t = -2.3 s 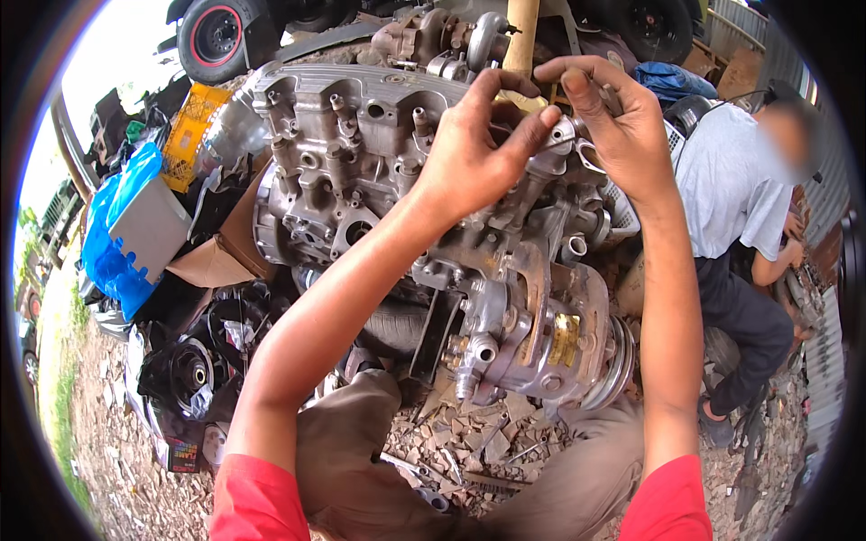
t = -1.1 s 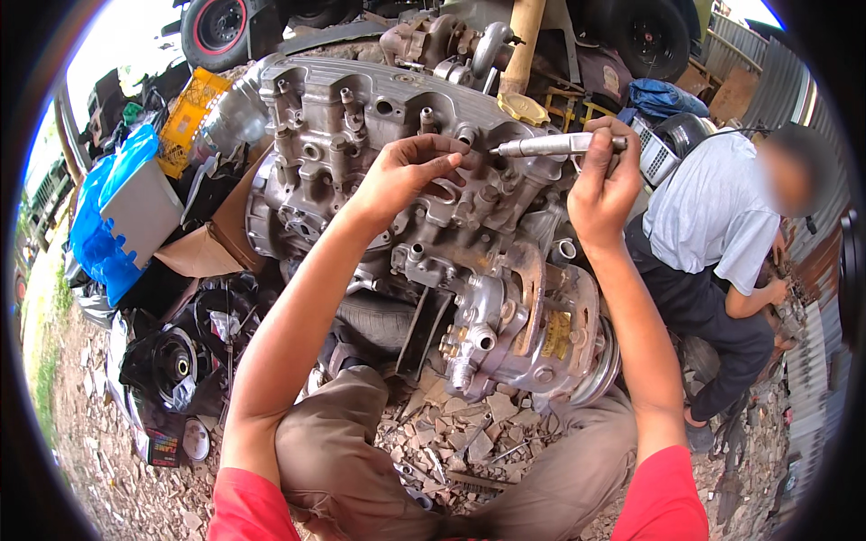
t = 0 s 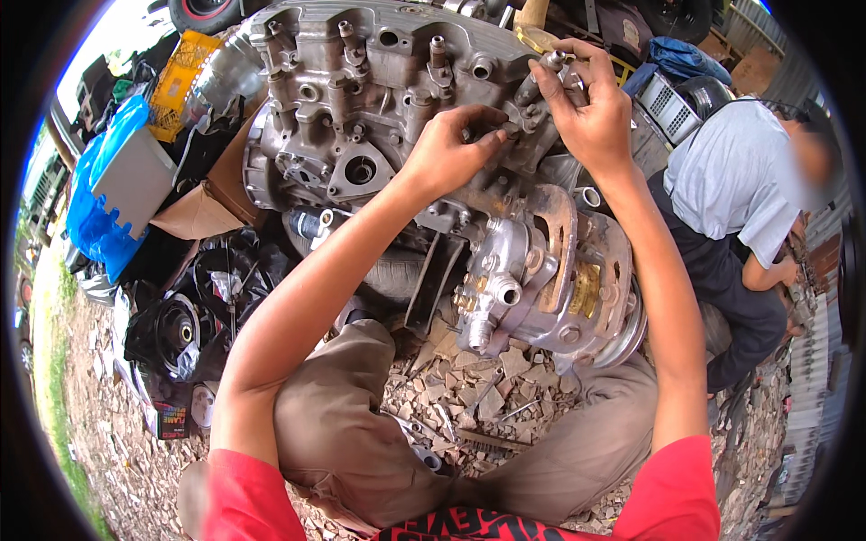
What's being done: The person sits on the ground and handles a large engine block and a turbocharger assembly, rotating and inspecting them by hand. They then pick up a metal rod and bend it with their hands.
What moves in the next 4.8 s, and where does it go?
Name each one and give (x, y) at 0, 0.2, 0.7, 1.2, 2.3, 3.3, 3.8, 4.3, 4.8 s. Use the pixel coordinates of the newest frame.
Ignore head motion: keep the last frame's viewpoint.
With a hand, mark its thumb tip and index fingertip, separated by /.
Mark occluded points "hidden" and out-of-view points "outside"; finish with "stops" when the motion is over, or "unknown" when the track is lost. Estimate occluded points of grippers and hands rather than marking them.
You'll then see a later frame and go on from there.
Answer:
metal fuel injector with clamp: (541, 76) (531, 87) (524, 100) (530, 95) (532, 96) (526, 96) (528, 93) stops
left hand: (501, 136)/(499, 119) (506, 140)/(503, 119) (507, 146)/(503, 116) (521, 113)/(509, 108) (521, 139)/(522, 91) (522, 144)/(517, 89) (516, 103)/(517, 105) (518, 103)/(517, 102) (524, 93)/(520, 100)
right hand: (539, 69)/(557, 48) (537, 78)/(544, 59) (529, 80)/(537, 65) (531, 93)/(545, 68) (540, 75)/(542, 56) (538, 75)/(547, 70) (547, 96)/(545, 62) (524, 104)/(534, 73) (538, 104)/(557, 80)

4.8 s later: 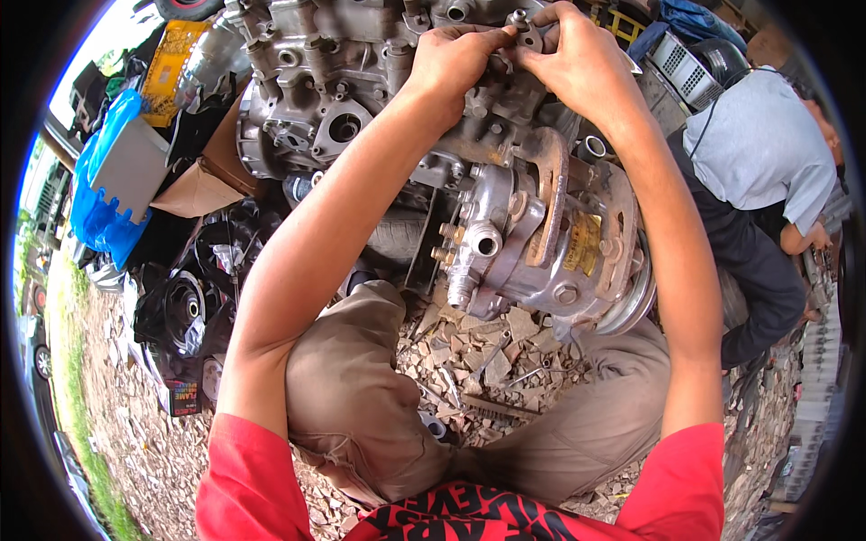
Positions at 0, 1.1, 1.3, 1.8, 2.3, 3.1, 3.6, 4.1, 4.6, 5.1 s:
metal fuel injector with clamp: (520, 28) (515, 55) hidden hidden hidden (515, 33) stops
left hand: (512, 34)/(509, 43) (509, 42)/(513, 47) (507, 46)/(510, 51) (502, 43)/(501, 54) (508, 48)/(505, 50) (524, 115)/(522, 114) (503, 161)/(518, 158) (504, 163)/(522, 159) (505, 162)/(525, 163) (511, 156)/(518, 159)
right hand: (527, 44)/(547, 19) (537, 57)/(546, 45) (533, 59)/(536, 53) (543, 54)/(558, 57) (538, 51)/(554, 78) (602, 75)/(631, 100) (592, 82)/(597, 116) (575, 118)/(585, 153) (571, 88)/(574, 114) (565, 92)/(563, 112)

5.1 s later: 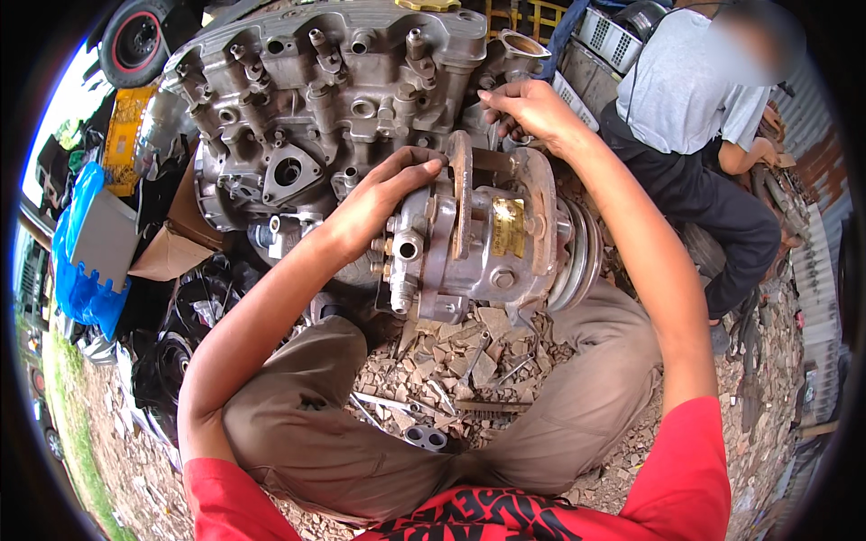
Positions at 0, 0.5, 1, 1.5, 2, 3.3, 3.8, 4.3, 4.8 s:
metal compressor with pulley and rusty bracket: (487, 235) (490, 234) (489, 235) (482, 239) (483, 238) (498, 236) (500, 234) (510, 245) (512, 239)
left hand: (432, 164)/(444, 166) (391, 329)/(410, 166) (420, 321)/(410, 174) (415, 323)/(415, 181) (412, 357)/(439, 228) (455, 290)/(412, 178) (456, 292)/(416, 176) (458, 303)/(417, 183) (449, 311)/(418, 188)
right hand: (480, 92)/(485, 111) (626, 242)/(592, 168) (568, 301)/(589, 207) (600, 218)/(561, 190) (547, 315)/(607, 221) (621, 250)/(586, 217) (617, 262)/(593, 227) (628, 282)/(592, 241) (641, 266)/(604, 228)

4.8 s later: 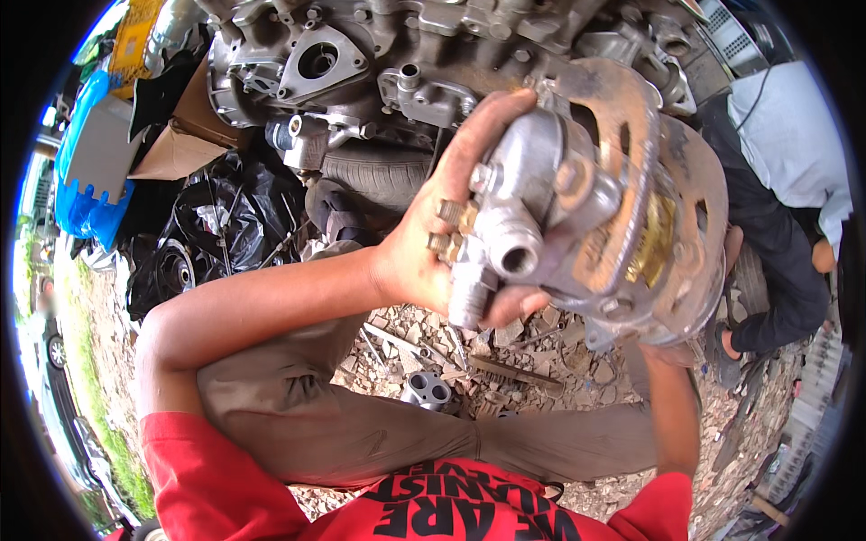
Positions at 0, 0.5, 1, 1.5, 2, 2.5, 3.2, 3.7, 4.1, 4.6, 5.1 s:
metal compressor with pulley and rusty bracket: (602, 216) (560, 204) (547, 194) (463, 151) (554, 188) (555, 188) (561, 203) (564, 206) (551, 200) (563, 204) (538, 206)
left hand: (523, 316)/(521, 122) (430, 270)/(449, 183) (375, 232)/(410, 188) (341, 218)/(394, 162) (345, 238)/(407, 194) (345, 239)/(406, 184) (383, 255)/(419, 199) (389, 259)/(421, 204) (393, 256)/(424, 205) (391, 253)/(421, 204) (405, 274)/(430, 226)
right hand: (722, 306)/(703, 245) (719, 244)/(661, 192) (654, 341)/(698, 228) (714, 267)/(663, 202) (650, 331)/(690, 231) (664, 312)/(689, 235) (701, 290)/(705, 222) (668, 340)/(705, 242) (656, 305)/(690, 212) (702, 358)/(695, 209) (649, 291)/(676, 240)

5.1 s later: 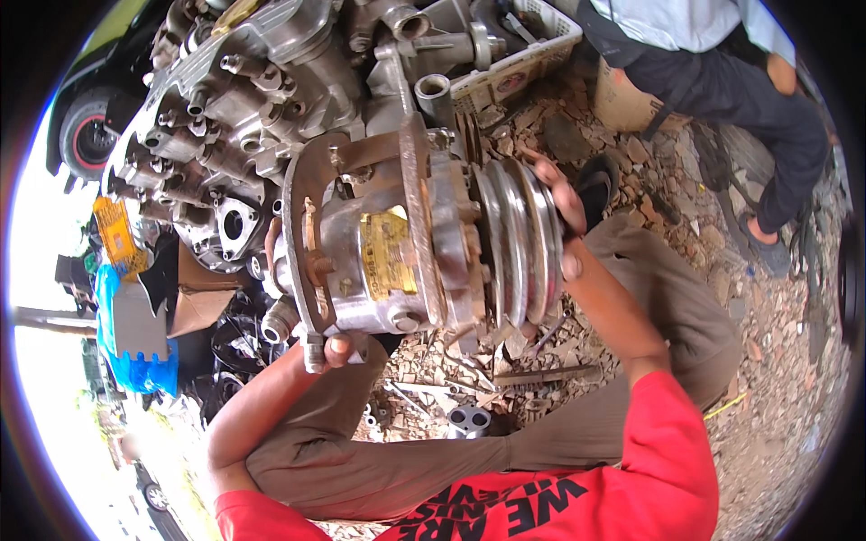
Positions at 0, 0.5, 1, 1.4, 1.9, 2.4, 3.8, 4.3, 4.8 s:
metal compressor with pulley and rusty bracket: (403, 250) (414, 269) (420, 256) (428, 254) (418, 249) (413, 244) (425, 229) stops
left hand: (348, 345)/(361, 299) (330, 351)/(345, 305) (389, 358)/(401, 312) (396, 350)/(408, 307) (390, 328)/(400, 287) (377, 311)/(384, 274) (374, 307)/(374, 257) (378, 302)/(338, 223) (380, 300)/(318, 211)
right hand: (560, 258)/(544, 196) (590, 257)/(544, 155) (569, 279)/(548, 150) (607, 228)/(557, 157) (579, 270)/(546, 152) (543, 330)/(508, 204) (589, 68)/(568, 127) (464, 106)/(485, 134) unknown

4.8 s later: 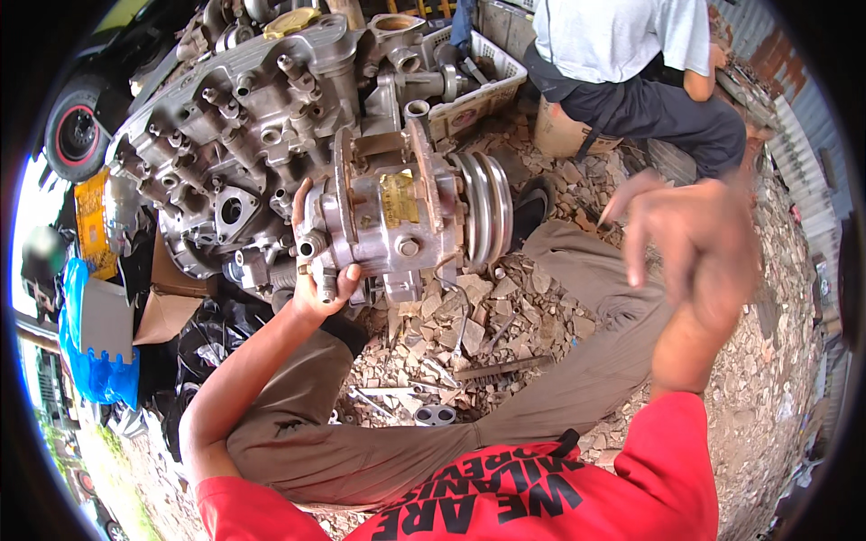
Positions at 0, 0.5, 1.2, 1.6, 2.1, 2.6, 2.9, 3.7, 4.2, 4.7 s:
metal compressor with pulley and rusty bracket: (399, 212) (395, 209) (394, 213) (398, 214) (398, 211) (400, 207) (412, 181) (404, 187) (405, 181) (383, 212)
left hand: (364, 270)/(314, 199) (349, 258)/(337, 218) (362, 264)/(323, 201) (367, 269)/(313, 192) (356, 278)/(310, 212) (373, 282)/(313, 182) (287, 282)/(279, 165) (322, 147)/(341, 151) (320, 141)/(339, 136) (292, 179)/(309, 165)
right hand: (686, 182)/(653, 262) (521, 175)/(528, 226) (439, 274)/(475, 188) (435, 258)/(473, 172) (462, 156)/(471, 122) (437, 117)/(443, 125) (446, 118)/(441, 130) (454, 123)/(435, 135) (483, 130)/(456, 142) (499, 178)/(468, 157)

